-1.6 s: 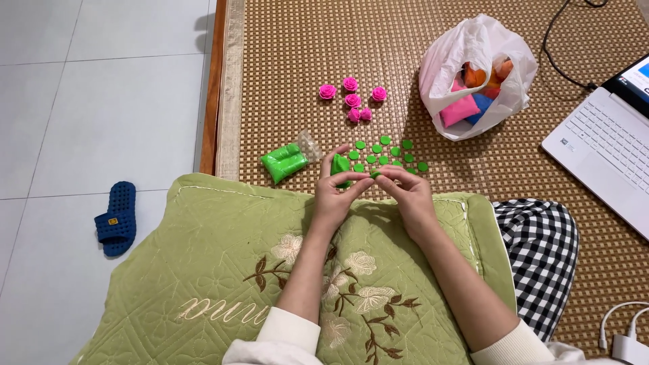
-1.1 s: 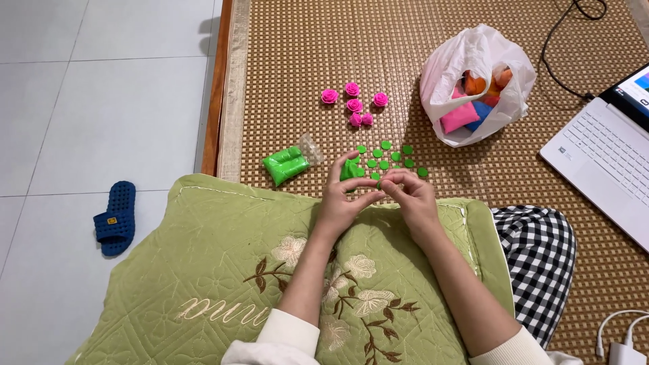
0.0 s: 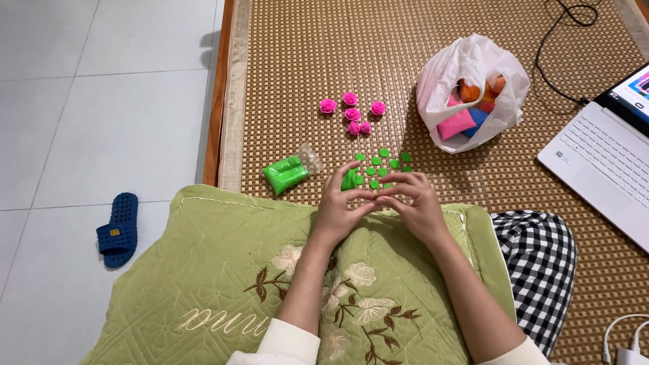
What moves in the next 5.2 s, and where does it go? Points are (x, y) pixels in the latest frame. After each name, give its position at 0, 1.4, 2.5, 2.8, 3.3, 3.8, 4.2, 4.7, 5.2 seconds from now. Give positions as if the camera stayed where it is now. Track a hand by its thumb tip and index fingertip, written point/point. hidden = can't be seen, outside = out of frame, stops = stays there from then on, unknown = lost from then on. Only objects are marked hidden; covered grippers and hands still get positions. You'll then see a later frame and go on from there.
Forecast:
green clay lump: (349, 180) (344, 184) (334, 191) (344, 187) (343, 203) (356, 227) (356, 219) (341, 203) (344, 201)
small green clay disc: (377, 198) (374, 193) (401, 142) stops
left hand: (376, 206)/(374, 199) (380, 202)/(371, 193) (330, 175)/(327, 173) (349, 169)/(345, 168) (351, 183)/(348, 183) (369, 207)/(369, 216) (370, 200)/(372, 210) (347, 184)/(353, 191) (348, 183)/(354, 191)
right hand: (380, 200)/(379, 193) (377, 196)/(375, 192) (420, 153)/(420, 152) (394, 151)/(394, 147) (350, 187)/(350, 176) (370, 215)/(366, 203) (369, 207)/(366, 202) (395, 185)/(392, 181) (385, 189)/(384, 188)

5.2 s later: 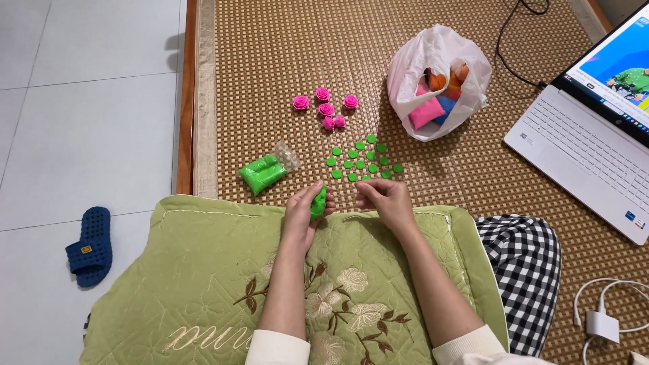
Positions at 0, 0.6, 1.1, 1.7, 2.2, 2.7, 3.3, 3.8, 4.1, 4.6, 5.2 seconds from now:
green clay lump: (318, 202) (315, 194) (312, 187) (308, 192) (307, 190) (321, 182) (326, 182) (326, 183) (324, 183) (329, 184) (329, 188)
small green clay disc: hidden (353, 186) hidden hidden (314, 220) (352, 191) (356, 194) (354, 199) (354, 196) (358, 199) (359, 200)
left hand: (321, 184)/(328, 190) (307, 177)/(318, 180) (269, 187)/(296, 183) (263, 194)/(288, 191) (258, 193)/(288, 167) (358, 202)/(349, 193) (362, 207)/(354, 196) (355, 205)/(352, 200) (358, 204)/(351, 200) (363, 213)/(354, 203) (362, 216)/(352, 205)
right hand: (359, 186)/(358, 186) (353, 193)/(353, 182) (306, 223)/(304, 219) (313, 230)/(314, 232) (319, 222)/(316, 216) (354, 192)/(353, 192) (358, 193)/(355, 191) (358, 201)/(357, 194) (358, 197)/(355, 194) (361, 198)/(359, 198) (362, 197)/(359, 198)

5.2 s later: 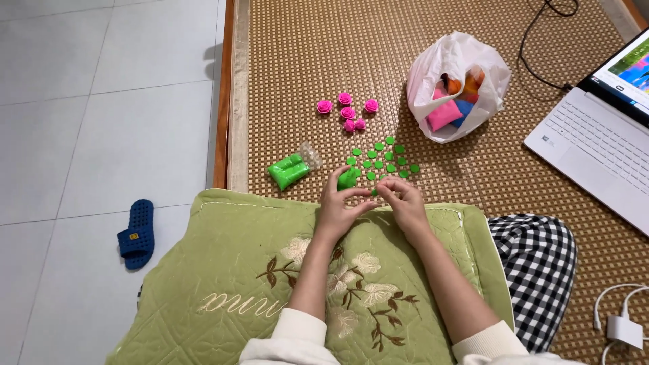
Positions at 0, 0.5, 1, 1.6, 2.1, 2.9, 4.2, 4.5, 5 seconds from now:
green clay lump: (347, 179) (348, 180) (348, 171) (345, 170) (318, 179) (332, 180) (336, 209) (343, 209) (344, 207)
small green clay disc: (374, 192) (371, 195) (377, 184) (370, 185) (381, 187) (403, 184) (398, 185) stops
left hand: (376, 205)/(368, 195) (373, 205)/(369, 198) (377, 193)/(372, 187) (373, 192)/(367, 187) (324, 192)/(329, 165) (333, 193)/(334, 174) (341, 194)/(343, 197) (356, 195)/(358, 196) (357, 194)/(359, 198)
right hand: (377, 189)/(375, 190) (372, 197)/(371, 192) (391, 173)/(376, 167) (377, 178)/(372, 174) (385, 188)/(388, 185) (398, 187)/(405, 184) (369, 203)/(370, 190) (354, 202)/(352, 190) (358, 196)/(356, 194)

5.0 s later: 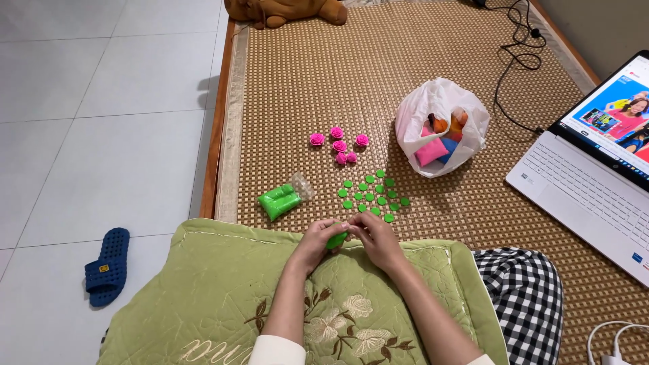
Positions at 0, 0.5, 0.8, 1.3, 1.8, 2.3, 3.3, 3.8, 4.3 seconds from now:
green clay lump: (336, 238) (323, 225) (318, 224) (282, 245) (247, 269) (327, 219) (325, 209) (321, 209) (318, 208)
left hand: (350, 226)/(351, 229) (328, 212)/(331, 216) (322, 211)/(326, 213) (276, 236)/(278, 241) (249, 260)/(254, 262) (322, 202)/(329, 206) (296, 201)/(321, 195) (277, 207)/(306, 210) (277, 202)/(299, 192)
right hand: (349, 228)/(348, 225) (361, 223)/(360, 212) (357, 228)/(360, 222) (349, 264)/(351, 259) (340, 275)/(340, 280) (343, 275)/(342, 277) (336, 227)/(336, 225) (327, 235)/(323, 236) (334, 232)/(331, 228)

